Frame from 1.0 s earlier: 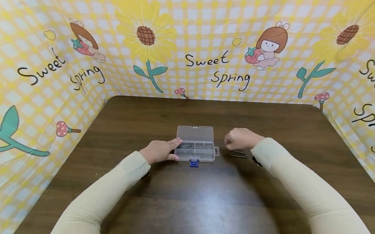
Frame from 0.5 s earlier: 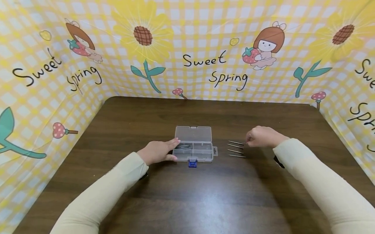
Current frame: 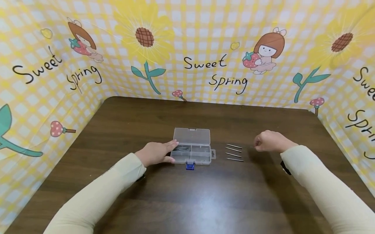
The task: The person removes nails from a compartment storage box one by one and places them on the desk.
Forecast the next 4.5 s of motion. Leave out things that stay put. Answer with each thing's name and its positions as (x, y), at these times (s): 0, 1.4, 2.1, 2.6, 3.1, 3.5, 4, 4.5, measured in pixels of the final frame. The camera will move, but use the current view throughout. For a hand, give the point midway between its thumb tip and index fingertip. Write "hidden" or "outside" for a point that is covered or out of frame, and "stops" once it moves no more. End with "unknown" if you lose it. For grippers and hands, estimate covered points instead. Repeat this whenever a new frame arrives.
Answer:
short thin nail: hidden hidden hidden hidden hidden hidden (201, 156) (222, 147)
right hand: (249, 147) (246, 152) (217, 149) (199, 156) (203, 155) (201, 158) (201, 158) (221, 147)

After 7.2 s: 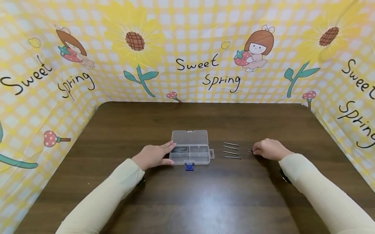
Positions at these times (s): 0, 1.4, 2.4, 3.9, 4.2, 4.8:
short thin nail: hidden hidden hidden (201, 146) (215, 145) (250, 147)
right hand: (246, 152) (197, 159) (195, 160) (198, 147) (211, 145) (245, 146)

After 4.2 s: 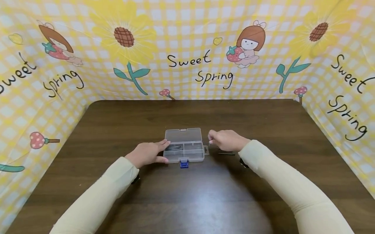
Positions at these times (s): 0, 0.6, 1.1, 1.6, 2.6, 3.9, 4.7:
short thin nail: (209, 142) (243, 143) (243, 148) (247, 152) stops
right hand: (205, 142) (238, 142) (239, 147) (244, 153) (228, 143) (179, 142) (170, 148)

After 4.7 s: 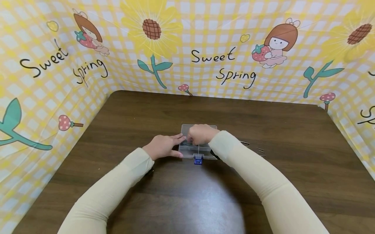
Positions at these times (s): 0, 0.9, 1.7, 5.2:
right hand: (186, 143) (187, 145) (188, 146) (267, 147)

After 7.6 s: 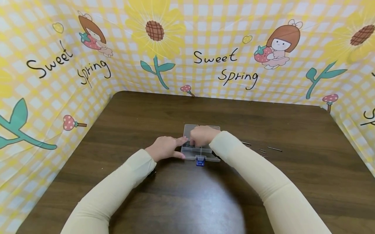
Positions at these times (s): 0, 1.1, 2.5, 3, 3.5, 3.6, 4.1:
long steel nail: hidden (190, 145) hidden (277, 146) (276, 150) (274, 151) (272, 152)

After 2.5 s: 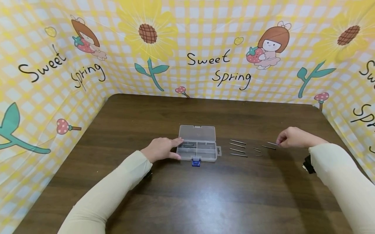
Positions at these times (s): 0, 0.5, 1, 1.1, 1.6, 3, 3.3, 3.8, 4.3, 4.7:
long steel nail: hidden (271, 144) (270, 149) (268, 150) (266, 150) (270, 150) stops

